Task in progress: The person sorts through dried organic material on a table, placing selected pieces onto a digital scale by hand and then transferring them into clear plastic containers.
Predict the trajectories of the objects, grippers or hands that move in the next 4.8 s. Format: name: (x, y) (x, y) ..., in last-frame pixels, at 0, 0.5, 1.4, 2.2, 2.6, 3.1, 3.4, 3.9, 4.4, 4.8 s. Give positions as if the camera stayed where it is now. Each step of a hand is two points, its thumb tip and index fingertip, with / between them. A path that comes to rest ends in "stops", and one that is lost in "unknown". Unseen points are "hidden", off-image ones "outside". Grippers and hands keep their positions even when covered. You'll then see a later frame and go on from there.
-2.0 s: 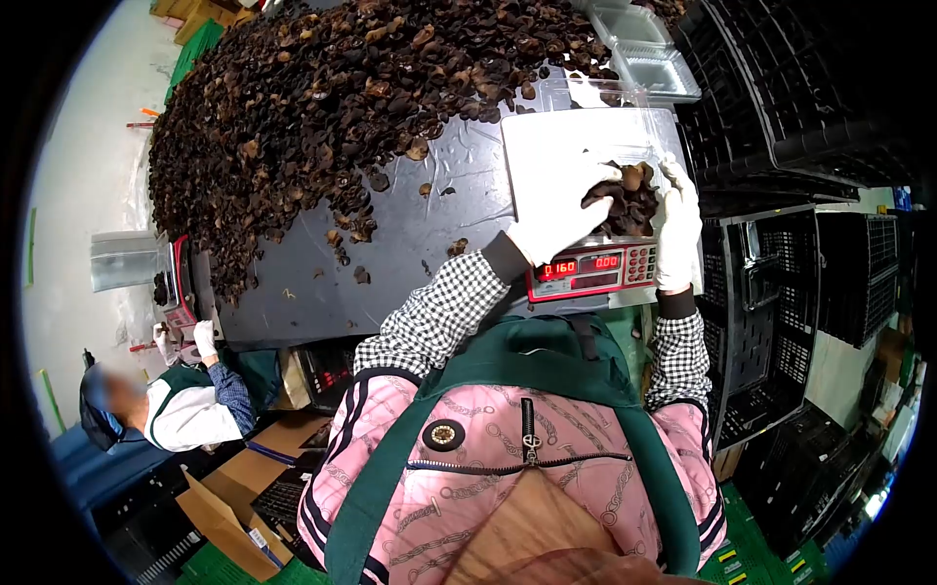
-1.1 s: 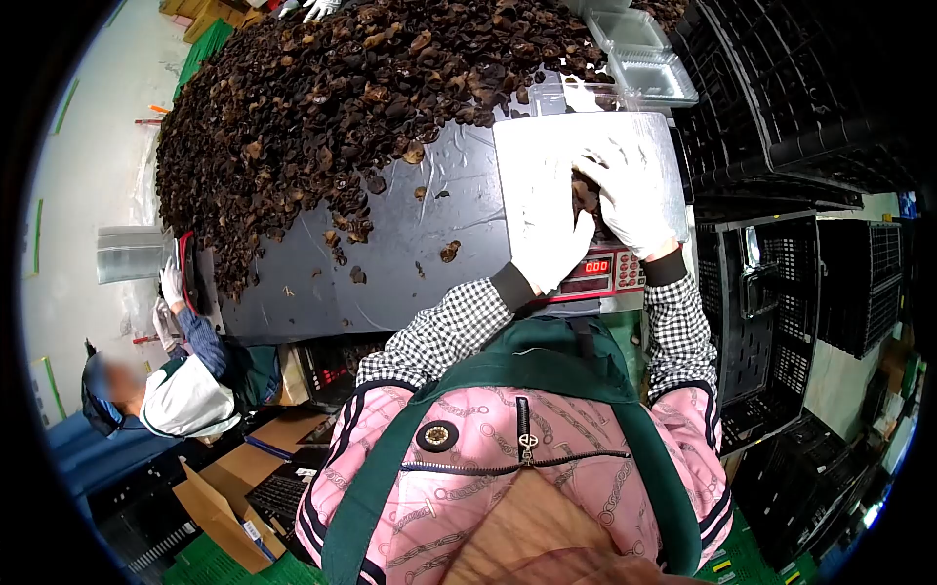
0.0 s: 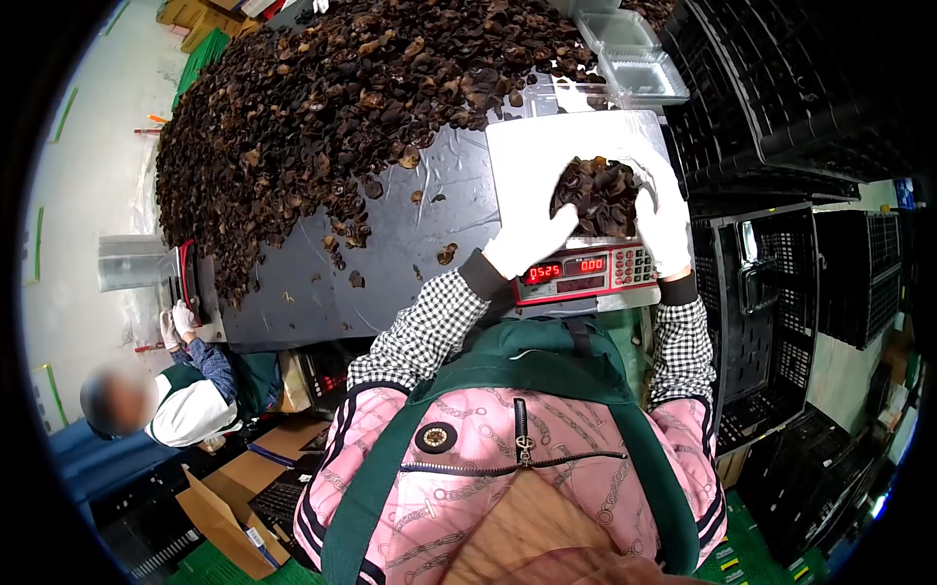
handful of dark mushroom pieces: hidden hidden (674, 279) (679, 253) (624, 337) (634, 327) (655, 313) (666, 288) (668, 263) (670, 260)
left hand: (567, 209)/(566, 155) (528, 199)/(530, 168) (547, 194)/(556, 184) (586, 192)/(594, 183) (615, 327)/(622, 317) (541, 116)/(533, 98) (539, 92)/(518, 82) (556, 111)/(559, 101) (537, 219)/(514, 174) (600, 180)/(611, 168)
right hand: (646, 195)/(639, 150) (630, 174)/(626, 162) (680, 250)/(668, 223) (687, 227)/(672, 224) (607, 336)/(614, 303) (639, 314)/(633, 304) (664, 282)/(646, 277) (679, 255)/(659, 255) (676, 224)/(666, 229) (652, 183)/(656, 165)

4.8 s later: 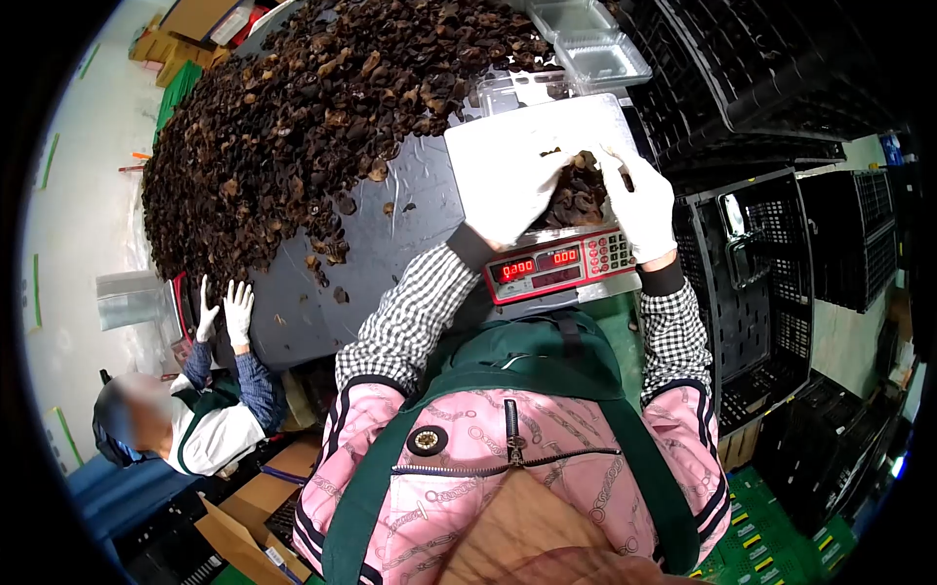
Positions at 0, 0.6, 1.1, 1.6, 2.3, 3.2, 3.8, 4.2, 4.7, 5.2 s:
clear plastic clamshell container: (556, 187) (556, 185) (556, 185) (551, 184) (550, 189) (752, 256) (749, 309) (758, 291) hidden hidden
clear plastic clamshell container: (602, 61) (602, 61) (602, 61) (602, 61) (602, 61) (602, 61) (585, 58) (629, 59) (575, 185) (553, 195)
handful of dark mushroom pieces: (639, 242) (640, 236) (641, 231) (612, 304) hidden (727, 313) hidden hidden hidden (560, 184)
left hand: (553, 169)/(563, 156) (558, 151)/(566, 129) (571, 136)/(565, 102) (494, 87)/(486, 74) (503, 226)/(500, 205) (712, 263)/(718, 243) (586, 75)/(585, 74) (621, 60)/(621, 52) (574, 240)/(573, 222) (419, 265)/(417, 254)
right hand: (608, 165)/(611, 146) (620, 186)/(615, 173) (648, 197)/(632, 206) (620, 276)/(605, 264) (614, 223)/(604, 224) (747, 281)/(737, 302) (754, 314)/(751, 324) (775, 293)/(770, 293) (608, 164)/(611, 150) (543, 181)/(554, 153)

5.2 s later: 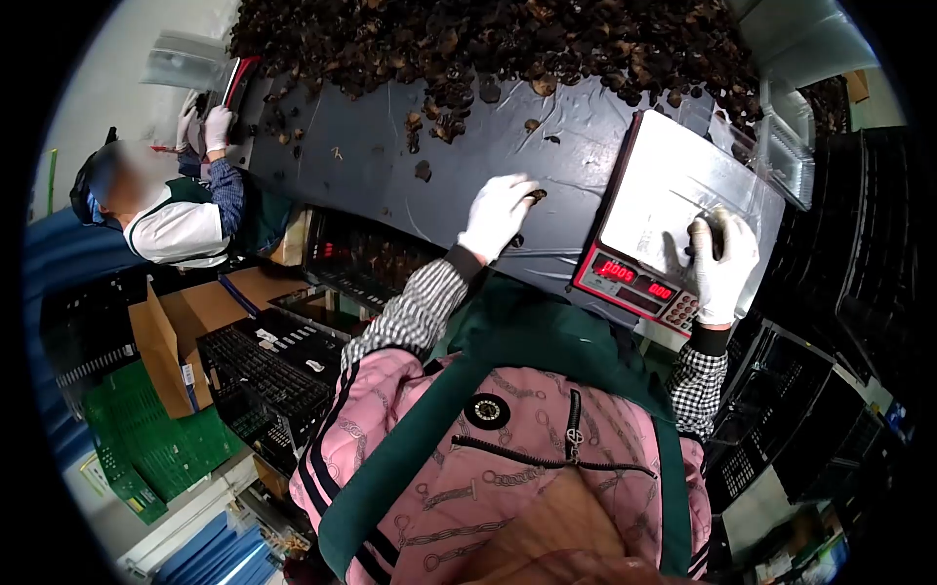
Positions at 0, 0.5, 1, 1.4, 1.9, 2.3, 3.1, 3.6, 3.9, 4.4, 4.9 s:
handful of dark mushroom pieces: hidden hidden (497, 222) (489, 196) (497, 184) (523, 194) (508, 162) (496, 139) (502, 179) (507, 204) (478, 163)
left hand: (530, 199)/(534, 188) (415, 243)/(419, 243) (419, 172)/(424, 160) (444, 136)/(442, 124) (457, 73)/(441, 47) (483, 199)/(497, 168) (389, 98)/(396, 87) (432, 63)/(432, 57) (472, 88)/(462, 72) (413, 66)/(396, 51) (381, 88)/(374, 92)
right hand: (696, 226)/(719, 212) (525, 243)/(521, 228) (495, 219)/(486, 206) (497, 161)/(477, 179) (497, 159)/(489, 156) (526, 166)/(521, 156) (492, 103)/(497, 90) (495, 120)/(492, 124) (504, 172)/(496, 148) (513, 171)/(505, 184) (489, 167)/(475, 130)

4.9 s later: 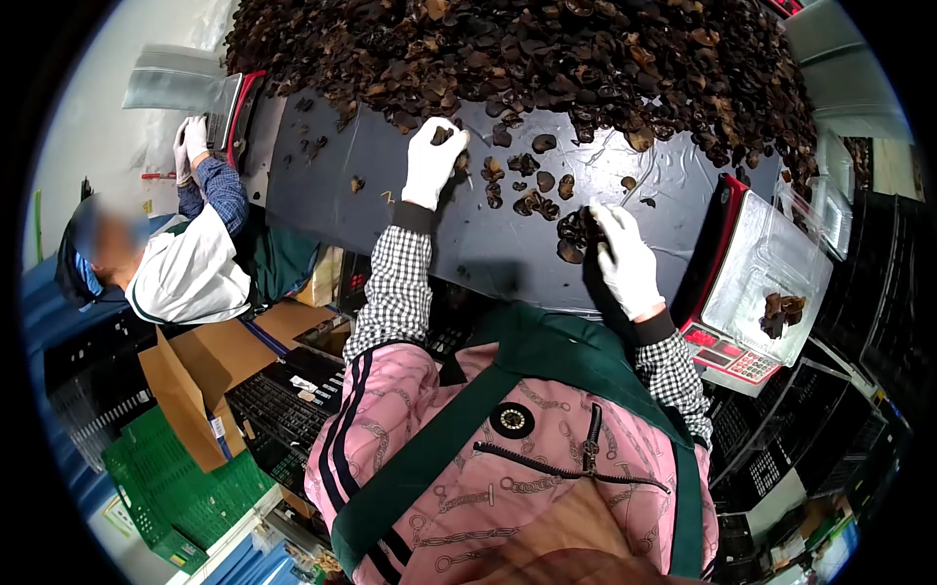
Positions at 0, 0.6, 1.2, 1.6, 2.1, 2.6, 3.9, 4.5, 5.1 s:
handful of dark mushroom pieces: (597, 241) (610, 227) (760, 337) (786, 326) (803, 335) hidden hidden hidden hidden
handful of dark mushroom pieces: (451, 149) (495, 179) (491, 157) (782, 304) (796, 315) hidden hidden hidden hidden
handful of dark mushroom pieces: hidden hidden (604, 254) (604, 254) (604, 254) (604, 254) hidden (611, 306) (613, 307)
left hand: (467, 133)/(458, 137) (503, 196)/(498, 155) (500, 154)/(506, 141) (775, 320)/(794, 301) (785, 354)/(801, 319) (764, 326)/(785, 304) (581, 272)/(592, 254) (581, 225)/(575, 185) (589, 167)/(552, 129)
right hand: (606, 245)/(597, 205) (599, 225)/(602, 213) (758, 325)/(764, 310) (794, 335)/(804, 316) (828, 334)/(823, 318) (822, 338)/(824, 316) (613, 293)/(603, 278) stops

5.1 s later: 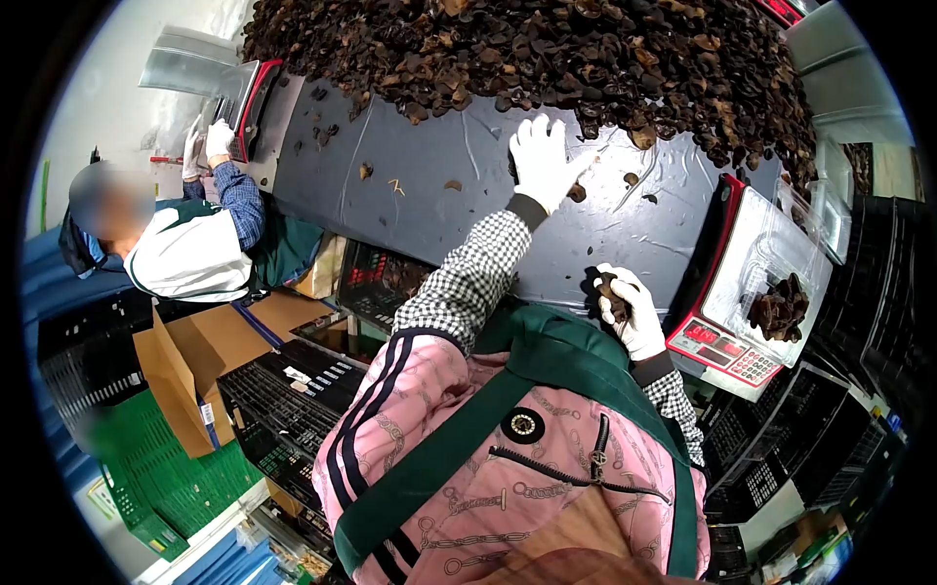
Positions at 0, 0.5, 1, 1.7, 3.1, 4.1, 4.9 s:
clear plastic clamshell container: (770, 300) (770, 300) (770, 300) (778, 302) (782, 315) (784, 320) (788, 325)
handful of dark mushroom pieces: (613, 300) (614, 303) (691, 364) (795, 356) hidden hidden hidden
handful of dark mushroom pieces: (549, 173) hidden hidden (786, 266) hidden hidden hidden
left hand: (593, 160)/(557, 123) (586, 157)/(579, 138) (575, 144)/(567, 136) (808, 279)/(801, 265) (776, 309)/(797, 291) (796, 330)/(809, 309) (811, 335)/(826, 323)
right hand: (615, 281)/(604, 268) (617, 288)/(605, 276) (707, 354)/(699, 334) (795, 350)/(811, 335) (807, 339)/(816, 327) (798, 311)/(807, 298) (806, 321)/(814, 304)

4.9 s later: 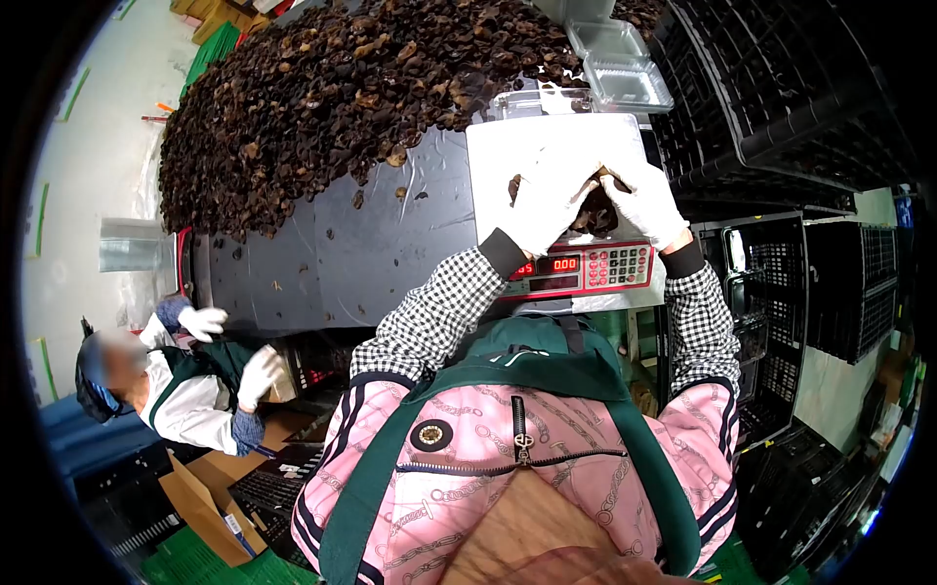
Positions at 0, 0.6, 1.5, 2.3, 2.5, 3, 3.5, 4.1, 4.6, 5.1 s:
small bunch of dark mushroom pieces: hidden hidden (616, 158) (605, 171) (599, 172) (652, 210) (640, 265) (632, 277) (601, 289) (621, 310)
left hand: (593, 183)/(598, 157) (426, 306)/(428, 297) (454, 304)/(453, 292) (539, 225)/(548, 208) (541, 229)/(555, 211) (584, 191)/(578, 169) (604, 198)/(610, 169) (544, 202)/(533, 185) (539, 204)/(535, 195) (522, 183)/(517, 166)
right hand: (607, 180)/(601, 158) (615, 227)/(614, 208) (634, 133)/(606, 133) (604, 188)/(597, 170) (601, 189)/(594, 170) (657, 181)/(646, 182) (649, 237)/(629, 230) (647, 246)/(619, 258) (604, 251)/(583, 233) (619, 278)/(604, 274)

